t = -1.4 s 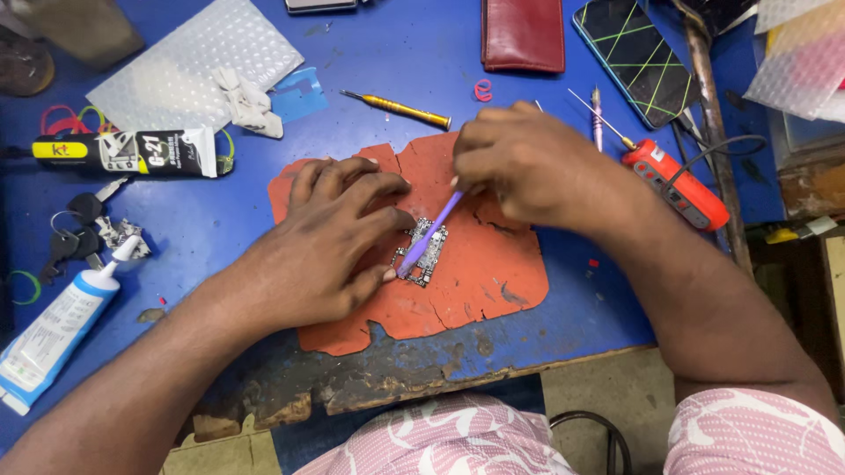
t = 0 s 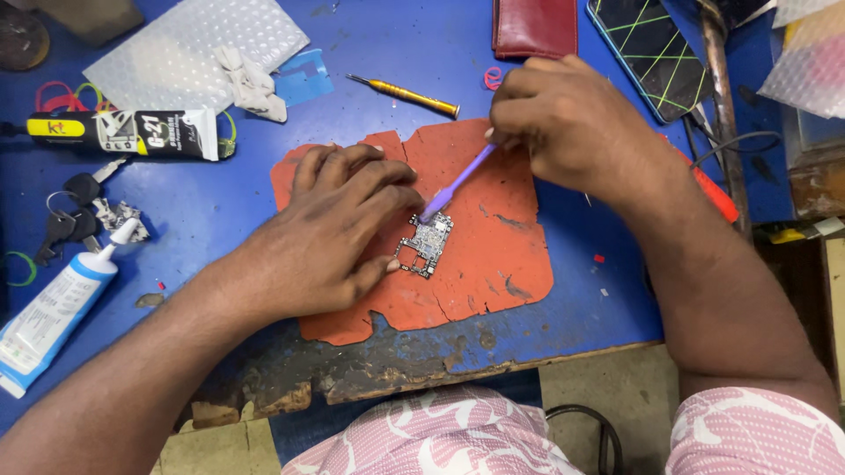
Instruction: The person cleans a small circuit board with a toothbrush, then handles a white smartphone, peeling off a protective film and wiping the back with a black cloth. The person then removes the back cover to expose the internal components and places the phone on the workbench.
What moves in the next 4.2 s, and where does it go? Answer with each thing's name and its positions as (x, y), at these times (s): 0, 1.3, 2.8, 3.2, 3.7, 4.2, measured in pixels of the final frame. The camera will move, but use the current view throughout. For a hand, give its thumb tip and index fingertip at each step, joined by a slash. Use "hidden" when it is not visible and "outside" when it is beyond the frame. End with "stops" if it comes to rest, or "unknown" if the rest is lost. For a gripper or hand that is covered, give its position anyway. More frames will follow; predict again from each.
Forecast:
purple toothbrush: (473, 168) (464, 188) (459, 211) (476, 192) (469, 198) (459, 215)
left hand: (381, 261)/(416, 197) (388, 269)/(411, 217) stops
right hand: (515, 137)/(501, 138) (514, 177)/(485, 162) (500, 201)/(482, 180) (500, 169)/(494, 161) (503, 185)/(495, 174) (497, 200)/(487, 197)

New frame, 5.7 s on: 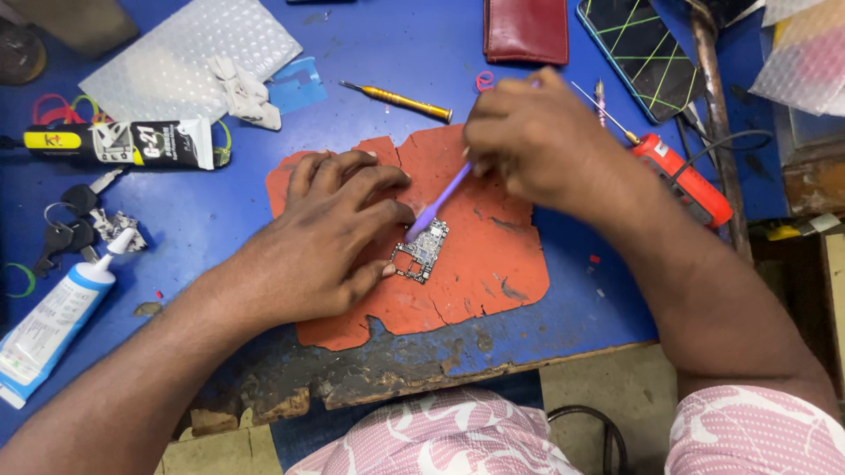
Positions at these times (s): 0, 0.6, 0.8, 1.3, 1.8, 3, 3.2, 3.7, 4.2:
purple toothbrush: (456, 183) (462, 176) (462, 177) (451, 190) (461, 185) (450, 213) (468, 181) (459, 189) (446, 207)
right hand: (491, 167)/(484, 162) (492, 155)/(488, 154) (494, 158)/(489, 153) (492, 173)/(483, 169) (491, 168)/(487, 163) (488, 197)/(485, 193) (501, 161)/(493, 155) (501, 173)/(487, 169) (486, 199)/(483, 189)

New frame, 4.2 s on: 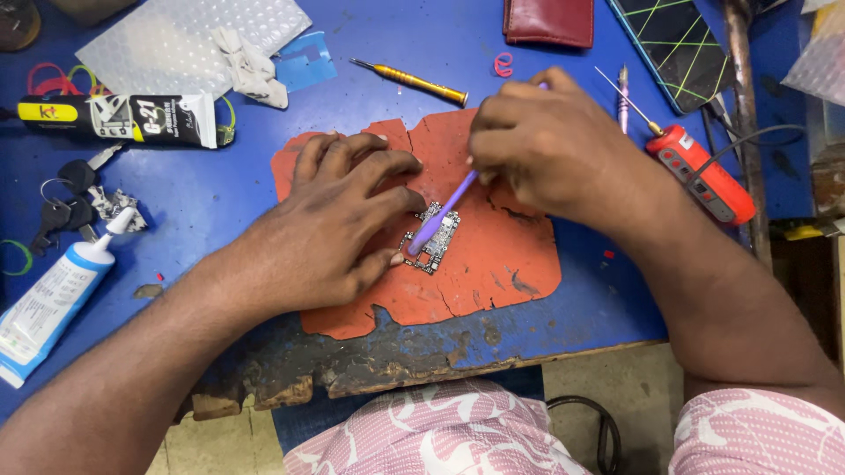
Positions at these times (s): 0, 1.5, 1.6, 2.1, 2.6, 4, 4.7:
purple toothbrush: (458, 194) (491, 170) (466, 202) (473, 195) (479, 179) (489, 171) (471, 177)
right hand: (500, 186)/(498, 176) (520, 149)/(517, 144) (506, 195)/(491, 179) (498, 180)/(496, 171) (498, 164)/(498, 154) (510, 146)/(516, 142) (504, 159)/(503, 150)

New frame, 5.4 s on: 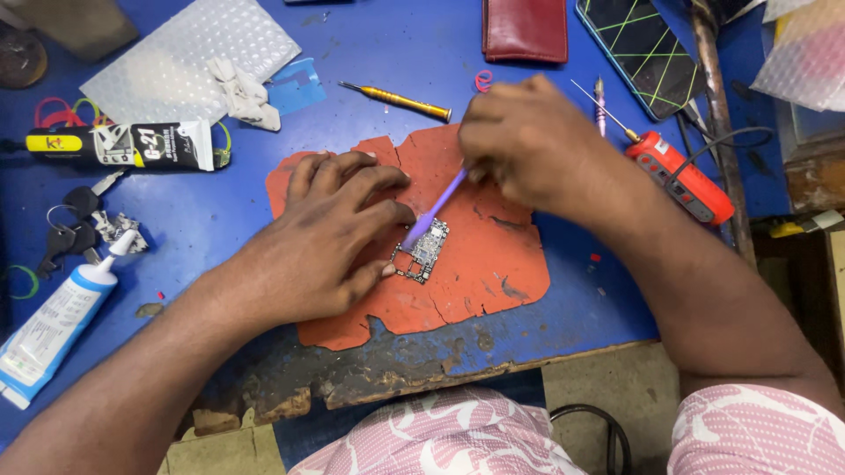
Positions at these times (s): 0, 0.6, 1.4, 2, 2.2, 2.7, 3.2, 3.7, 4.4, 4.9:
purple toothbrush: (452, 189) (454, 185) (464, 172) (468, 173) (455, 193) (467, 176) (442, 224) (473, 179) (476, 185) (460, 206)
right hand: (488, 174)/(484, 169) (494, 164)/(490, 167) (491, 150)/(492, 148) (495, 147)/(496, 148) (490, 179)/(493, 175) (493, 155)/(491, 154) (475, 202)/(477, 204) (499, 162)/(501, 157) (503, 163)/(503, 161) (495, 197)/(491, 187)

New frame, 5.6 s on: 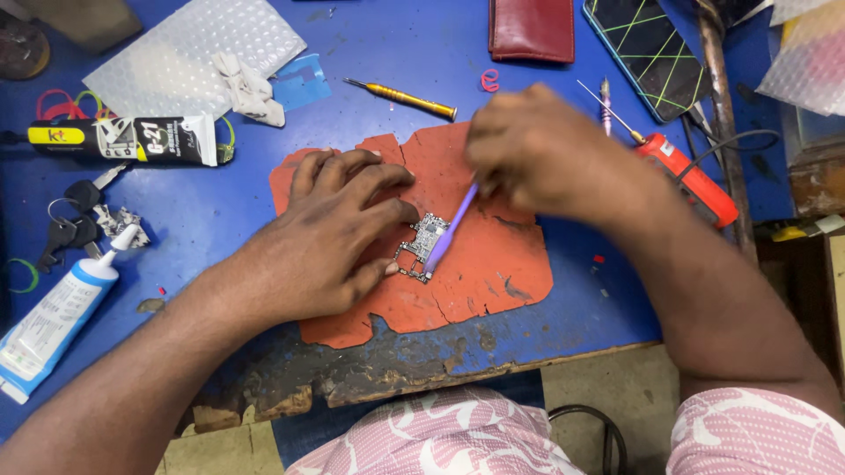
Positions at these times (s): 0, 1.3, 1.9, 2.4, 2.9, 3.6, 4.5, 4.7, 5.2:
purple toothbrush: (466, 203) (464, 179) (463, 182) (457, 201) (458, 215) (458, 218) (458, 199) (453, 180) (467, 130)
small circuit board: (422, 245) (422, 245) (422, 245) (422, 245) (422, 245) (422, 245) (414, 246) (407, 222) (366, 162)
left hand: (386, 271)/(409, 217) (378, 273)/(408, 222) (383, 273)/(407, 223) (382, 272)/(412, 222) (388, 273)/(414, 226) (377, 271)/(407, 224) (393, 282)/(402, 213) (391, 259)/(384, 197) (333, 182)/(326, 133)
right hand: (509, 195)/(501, 183) (493, 163)/(488, 158) (493, 164)/(491, 159) (490, 192)/(492, 177) (497, 213)/(487, 201) (485, 213)/(488, 200) (485, 189)/(484, 185) (476, 172)/(476, 157) (505, 130)/(492, 114)

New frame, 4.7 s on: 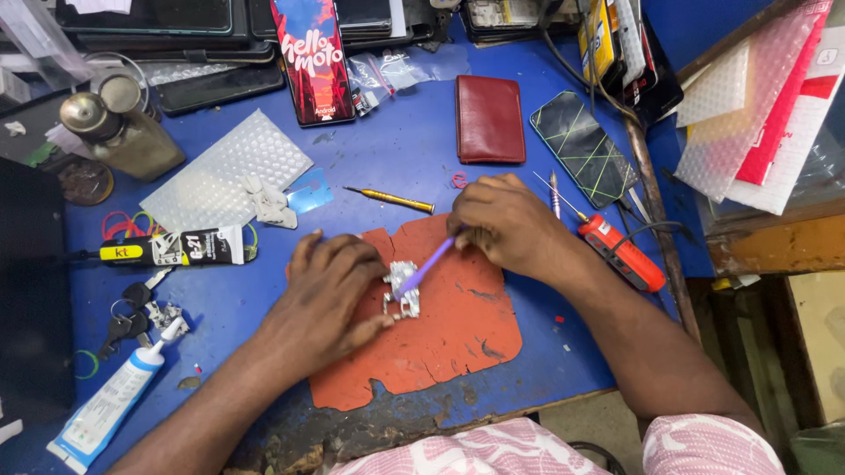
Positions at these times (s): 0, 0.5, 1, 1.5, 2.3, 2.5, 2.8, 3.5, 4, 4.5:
purple toothbrush: (440, 252) (449, 209) (449, 186) stops
small circuit board: (403, 289) (366, 241) (371, 234) stops
white smartphone: (313, 55) (313, 55) (334, 67) (349, 204) (405, 297) (400, 316) (396, 314) (385, 309) stops
yellow precision screwdriver: (393, 199) (393, 199) (400, 131) hidden hidden hidden hidden hidden hidden hidden
left hand: (390, 322)/(382, 269) (339, 261)/(334, 223) (368, 89)/(309, 48) (386, 235)/(360, 138) (367, 310)/(357, 288) (360, 332)/(366, 306) (391, 336)/(392, 312) (411, 334)/(410, 315) (410, 331)/(412, 305) (417, 322)/(409, 300)
right hand: (458, 244)/(457, 233) (479, 208)/(468, 197) (487, 220)/(450, 206) (496, 209)/(476, 192) (468, 303)/(460, 283) (447, 328)/(448, 307) (440, 334)/(438, 304) (443, 320)/(452, 310) (446, 315)/(456, 302) (462, 319)/(467, 310)

